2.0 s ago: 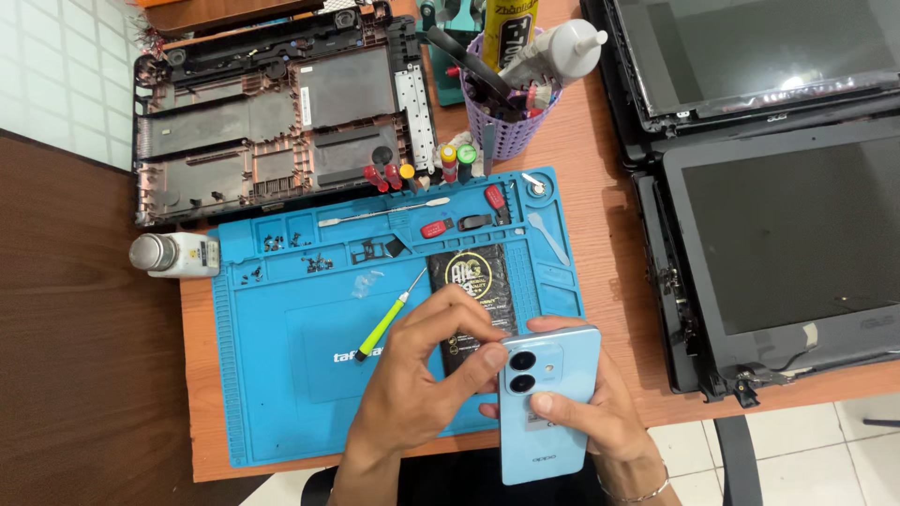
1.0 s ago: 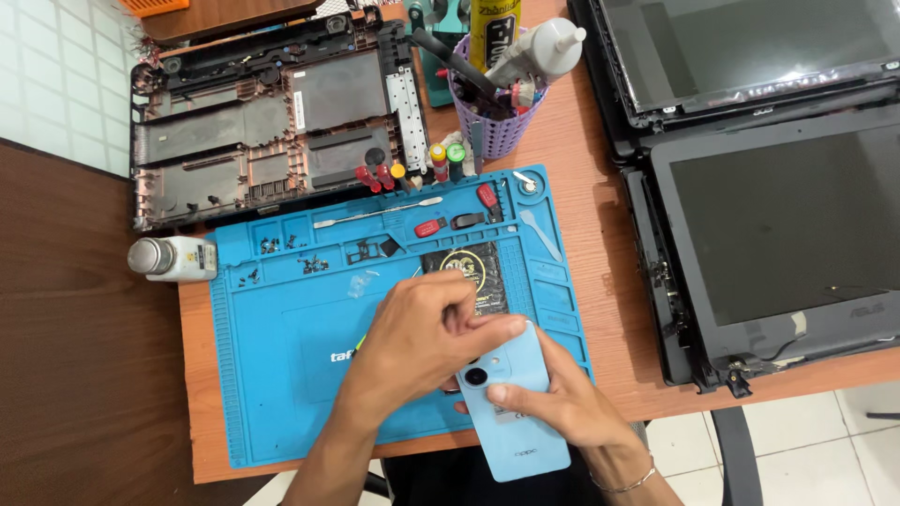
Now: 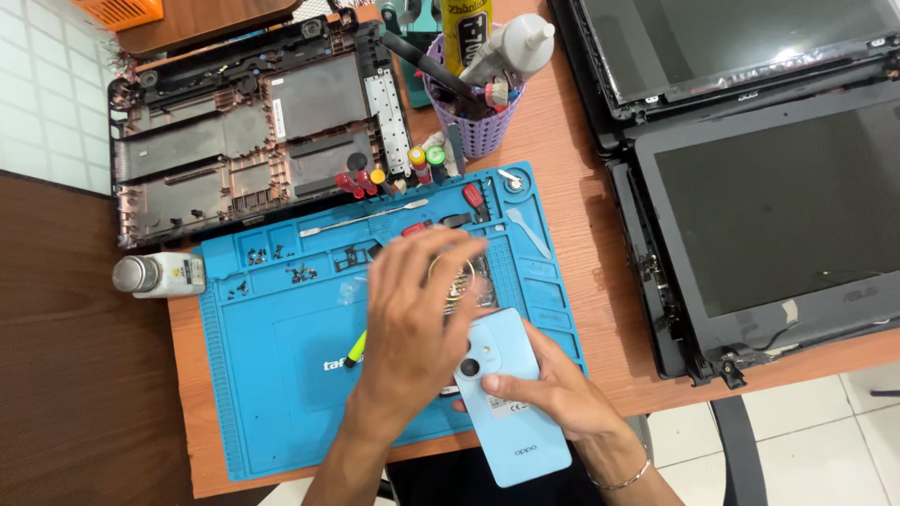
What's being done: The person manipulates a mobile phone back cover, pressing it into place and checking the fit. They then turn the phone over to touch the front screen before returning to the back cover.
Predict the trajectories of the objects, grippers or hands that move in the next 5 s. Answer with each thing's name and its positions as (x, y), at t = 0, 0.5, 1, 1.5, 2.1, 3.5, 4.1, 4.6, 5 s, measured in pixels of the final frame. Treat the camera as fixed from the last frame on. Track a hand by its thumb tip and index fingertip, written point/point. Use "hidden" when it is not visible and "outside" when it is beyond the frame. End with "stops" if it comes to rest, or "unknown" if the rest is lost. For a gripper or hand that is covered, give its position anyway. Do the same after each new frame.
left hand: (485, 285)/(480, 238) (515, 326)/(514, 256) (472, 288)/(466, 276) (511, 386)/(513, 304) (481, 399)/(515, 329) (481, 342)/(493, 326) (499, 332)/(491, 326) (502, 322)/(489, 323) (495, 323)/(478, 327)
right hand: (487, 385)/(476, 321) (490, 386)/(484, 323) (487, 384)/(471, 321) (492, 387)/(477, 321) (494, 390)/(474, 323) (488, 393)/(480, 332) (485, 397)/(475, 334) (478, 401)/(465, 335) (476, 400)/(464, 333)

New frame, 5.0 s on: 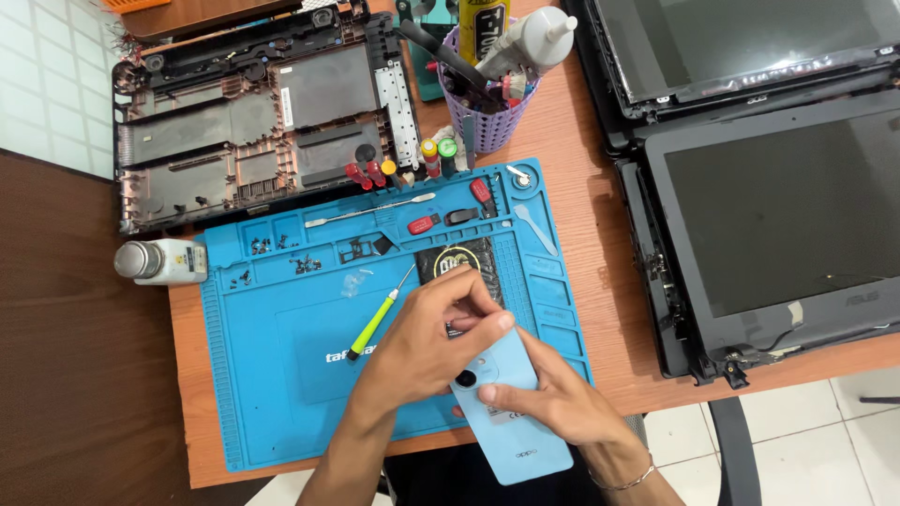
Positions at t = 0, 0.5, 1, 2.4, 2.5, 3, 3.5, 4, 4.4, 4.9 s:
light blue OPPO phone: (509, 402) (519, 391) (521, 396) (515, 396) (512, 394) (519, 380) (526, 379) (529, 380) (527, 380) (521, 381)
left hand: (506, 319)/(488, 322) (502, 348)/(497, 284) (487, 303)/(503, 302) (499, 317)/(475, 320) (503, 297)/(474, 297) (512, 310)/(493, 257) (504, 345)/(487, 271) (510, 352)/(490, 280) (494, 316)/(496, 285) (481, 309)/(493, 293)
right hand: (482, 396)/(470, 329) (503, 381)/(487, 313) (501, 381)/(489, 323) (490, 383)/(476, 324) (488, 382)/(470, 315) (522, 321)/(487, 289) (533, 320)/(498, 287) (542, 324)/(511, 290) (542, 328)/(515, 297) (535, 337)/(515, 300)

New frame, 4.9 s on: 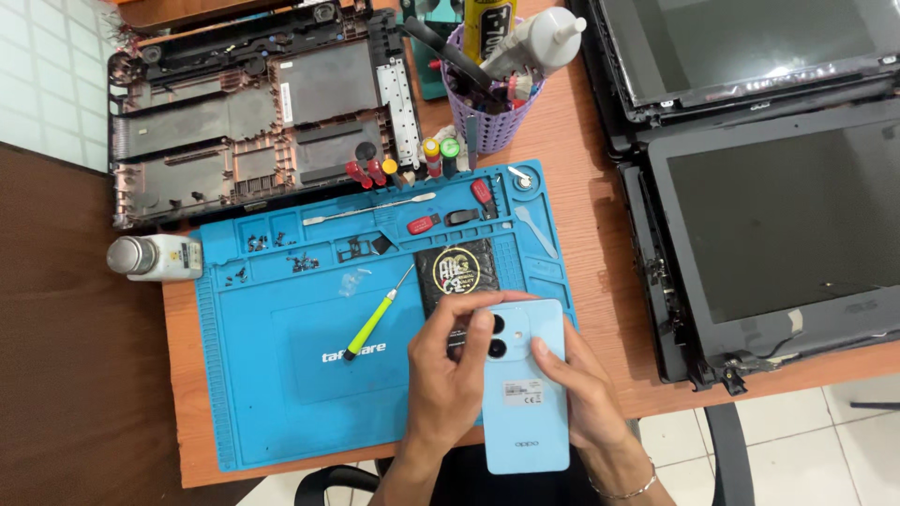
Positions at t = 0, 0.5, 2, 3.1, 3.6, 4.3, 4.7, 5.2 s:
left hand: (487, 313)/(499, 297) (493, 308)/(501, 292) (513, 311)/(502, 291) (514, 306)/(516, 275) (519, 325)/(509, 284) (439, 279)/(452, 290) (499, 374)/(496, 294) (474, 346)/(471, 282)

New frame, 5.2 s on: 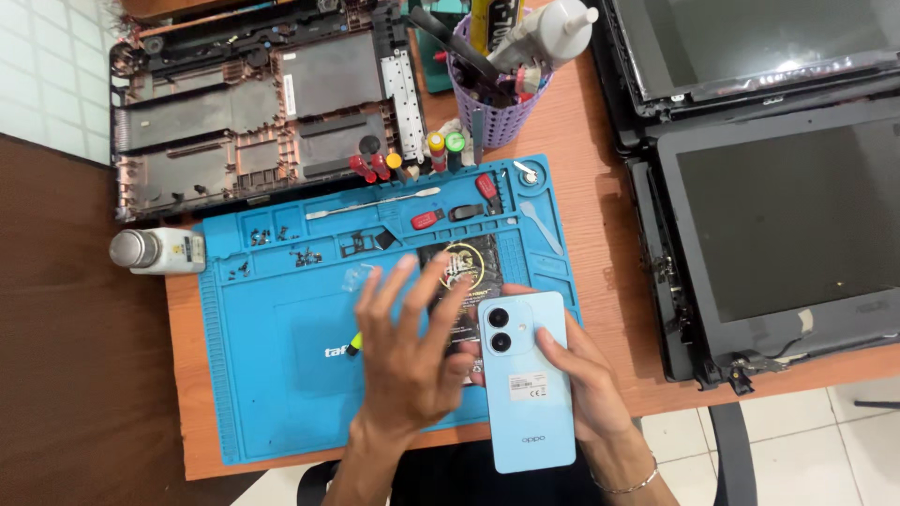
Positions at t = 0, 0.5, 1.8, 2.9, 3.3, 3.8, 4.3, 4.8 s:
light blue OPPO phone: (527, 382) (515, 396) (510, 408) (508, 396) (531, 381) (536, 350) (533, 343) (538, 333)
left hand: (470, 343)/(467, 277) (480, 388)/(513, 318) (472, 364)/(489, 282) (448, 288)/(444, 271) (544, 410)/(538, 306) (557, 494)/(550, 454) (535, 411)/(531, 373) (548, 459)/(544, 398)
right hand: (542, 329)/(510, 294) (523, 342)/(490, 305) (502, 359)/(473, 330) (510, 347)/(478, 313) (579, 295)/(516, 287) (560, 275)/(506, 250) (560, 268)/(507, 245) (571, 261)/(516, 233)

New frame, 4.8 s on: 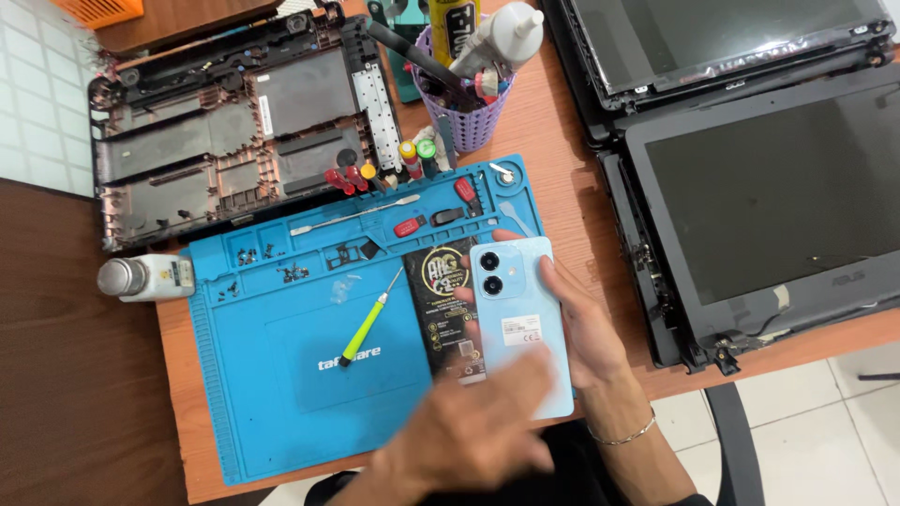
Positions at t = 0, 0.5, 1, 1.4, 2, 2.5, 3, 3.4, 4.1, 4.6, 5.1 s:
light blue OPPO phone: (522, 330) (521, 332) (519, 333) (519, 318) (517, 308) (516, 315) (528, 313) (544, 312) (508, 328) (488, 345) (492, 348)
left hand: (537, 453)/(529, 394) (548, 459)/(543, 410) (547, 485)/(551, 429) (573, 505)/(574, 420) (531, 416)/(525, 371) (517, 411)/(504, 346) (496, 381)/(459, 344) (501, 372)/(511, 369) (475, 367)/(460, 389) (449, 318)/(445, 316) (453, 319)/(450, 317)
right hand: (548, 258)/(495, 235) (546, 262)/(498, 236) (544, 261)/(496, 237) (544, 251)/(494, 225) (541, 233)/(492, 208) (538, 236)/(488, 213) (572, 251)/(530, 214) (596, 252)/(551, 214) (544, 258)/(506, 248) (517, 280)/(484, 269) (516, 278)/(483, 268)

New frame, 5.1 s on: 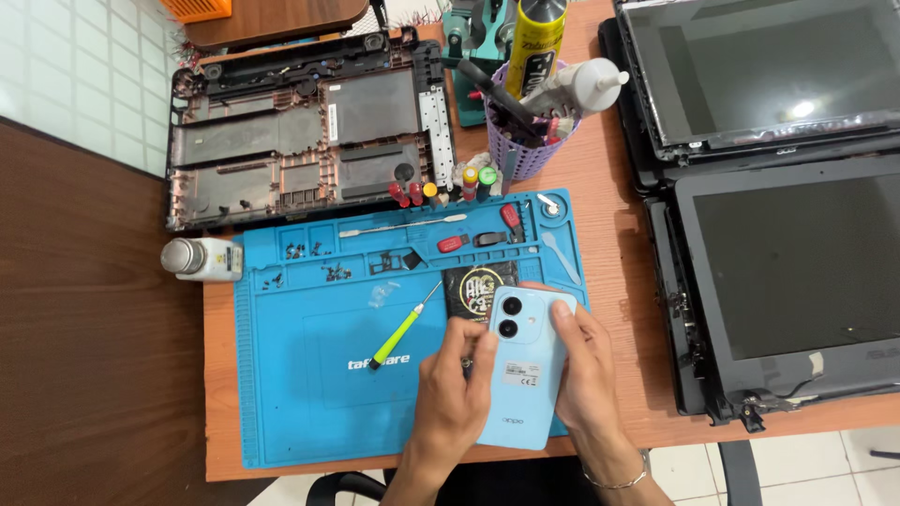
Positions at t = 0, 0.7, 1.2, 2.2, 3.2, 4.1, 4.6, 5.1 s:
light blue OPPO phone: (526, 368) (521, 382) (513, 386) (514, 394) (522, 411) stops
left hand: (491, 335)/(487, 332) (472, 332)/(470, 305) (474, 338)/(475, 327) (474, 325)/(467, 335) (474, 367)/(459, 371) (494, 368)/(462, 372) (518, 361)/(483, 352) (524, 355)/(505, 337)
right hand: (558, 304)/(524, 289) (550, 317)/(515, 305) (542, 324)/(508, 313) (539, 338)/(504, 327) (520, 358)/(490, 354) (525, 366)/(495, 365) stops

